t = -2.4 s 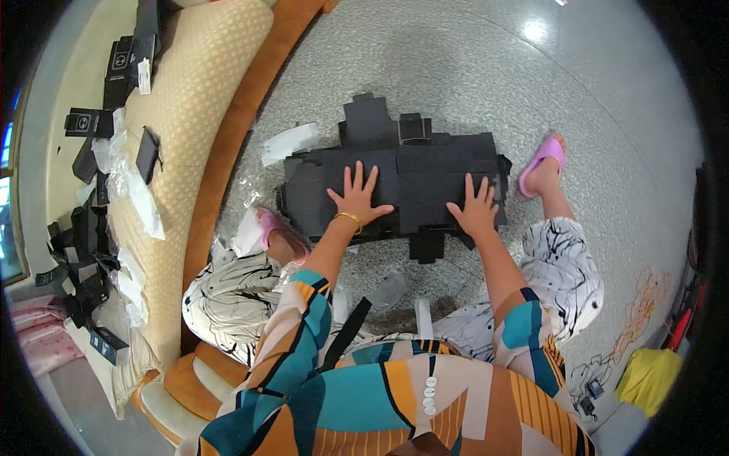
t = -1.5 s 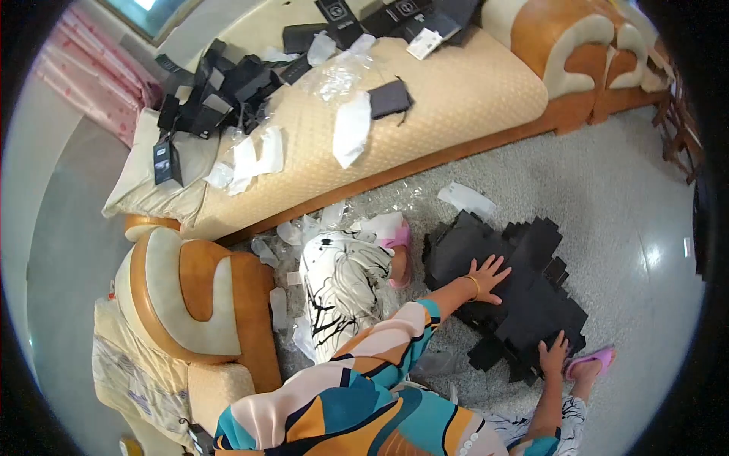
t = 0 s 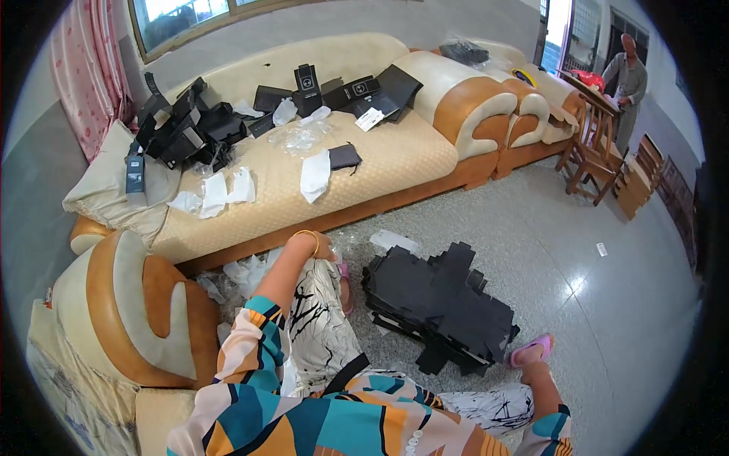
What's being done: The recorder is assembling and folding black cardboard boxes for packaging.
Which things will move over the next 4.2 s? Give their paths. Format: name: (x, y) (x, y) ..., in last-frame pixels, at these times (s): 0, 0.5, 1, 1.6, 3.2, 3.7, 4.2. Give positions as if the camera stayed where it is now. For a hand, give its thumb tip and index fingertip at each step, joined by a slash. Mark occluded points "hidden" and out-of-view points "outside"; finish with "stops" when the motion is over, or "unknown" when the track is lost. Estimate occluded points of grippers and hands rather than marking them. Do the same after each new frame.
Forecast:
left hand: (335, 259)/(327, 245) (331, 261)/(323, 247) (336, 260)/(325, 250) (323, 231)/(326, 220) (224, 235)/(226, 232) unknown
right hand: (532, 405)/(538, 396) (536, 401)/(542, 391) (529, 377)/(532, 366) (531, 376)/(534, 365) (534, 403)/(543, 399) (499, 425)/(513, 416) (503, 406)/(521, 398)

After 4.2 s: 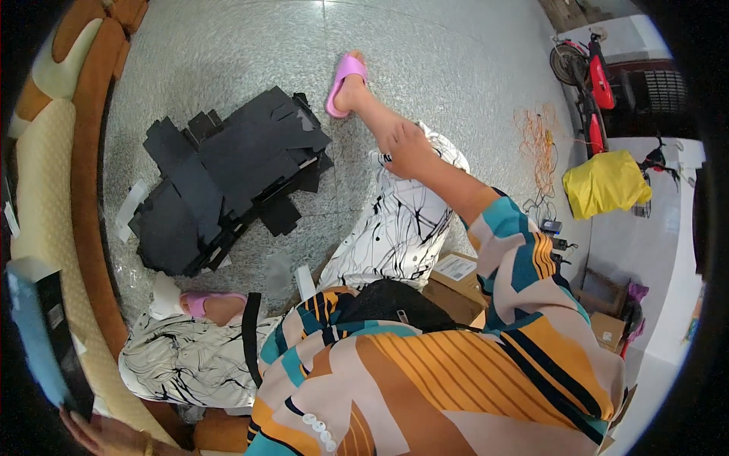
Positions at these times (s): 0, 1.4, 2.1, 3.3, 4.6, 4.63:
black cardboard box with white inside: hidden (248, 446) (281, 425) (262, 403) (233, 374) (228, 364)
right hand: (384, 165)/(390, 136) (209, 347)/(218, 316) (224, 368)/(211, 328) (284, 363)/(268, 320) (337, 346)/(311, 362) (336, 336)/(309, 355)

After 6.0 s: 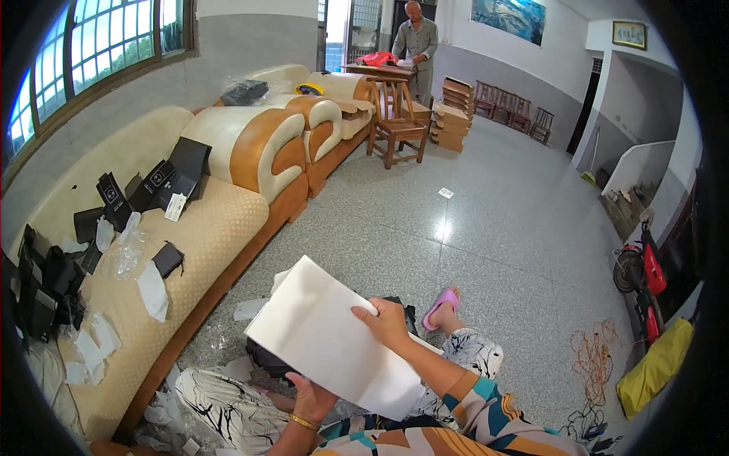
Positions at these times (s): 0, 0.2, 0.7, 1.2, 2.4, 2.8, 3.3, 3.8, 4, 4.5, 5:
black cardboard box with white inside: (333, 337) (332, 340) (329, 346) (345, 360) (331, 342) (343, 346) (346, 352) (329, 333) (325, 329) (321, 332) (313, 330)
left hand: (293, 365)/(325, 352) (300, 363)/(324, 349) (272, 330)/(285, 322) (290, 351)/(288, 341) (248, 346)/(254, 335) (261, 357)/(277, 353) (283, 349)/(289, 350) (275, 326)/(268, 327) (286, 328)/(272, 314) (323, 354)/(302, 330) (326, 359)/(306, 336)
right hand: (352, 312)/(367, 317) (353, 311)/(370, 319) (368, 306)/(382, 320) (358, 324)/(375, 327) (400, 324)/(391, 325) (411, 317)/(392, 322) (410, 334)/(406, 339) (378, 327)/(376, 332) (373, 327)/(372, 332) (370, 332)/(370, 336) (349, 360)/(347, 331)

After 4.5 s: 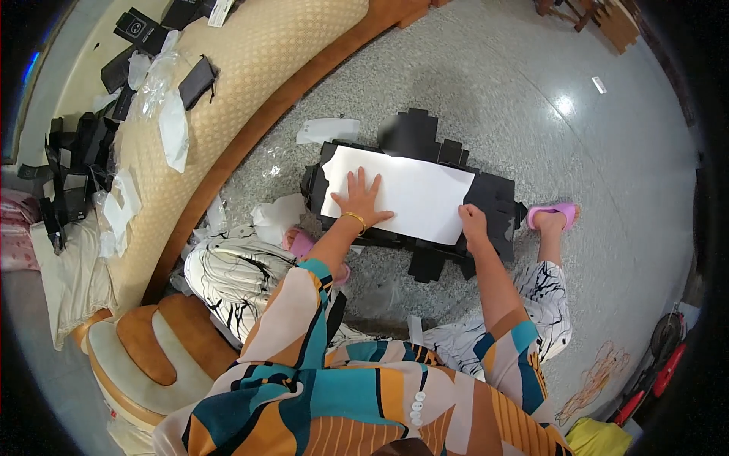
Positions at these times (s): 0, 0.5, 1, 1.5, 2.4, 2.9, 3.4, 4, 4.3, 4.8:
larger SanDisk packaging card with hang tab: (220, 13) (220, 13) (220, 13) (220, 13) (221, 12) (229, 3) (245, 122) (389, 230) (383, 260) (369, 249)
smaller red and black SanDisk packaging piece: hidden hidden hidden hidden (238, 0) (247, 18) (279, 152) (403, 241) (398, 267) (425, 219)
left hand: (391, 216)/(375, 175) (393, 221)/(378, 181) (391, 216)/(381, 179) (367, 207)/(370, 176) (320, 157)/(331, 152) (312, 166)/(310, 137) (254, 129)/(264, 116) (381, 234)/(384, 230) (358, 247)/(362, 247) (349, 250)/(354, 249)
right hand: (458, 207)/(456, 211) (419, 236)/(432, 199) (417, 236)/(433, 197) (416, 168)/(419, 149) (237, 5)/(241, 8) (241, 16)/(242, 21) (271, 143)/(267, 164) (423, 225)/(416, 235) (409, 252)/(403, 254) (445, 214)/(436, 219)

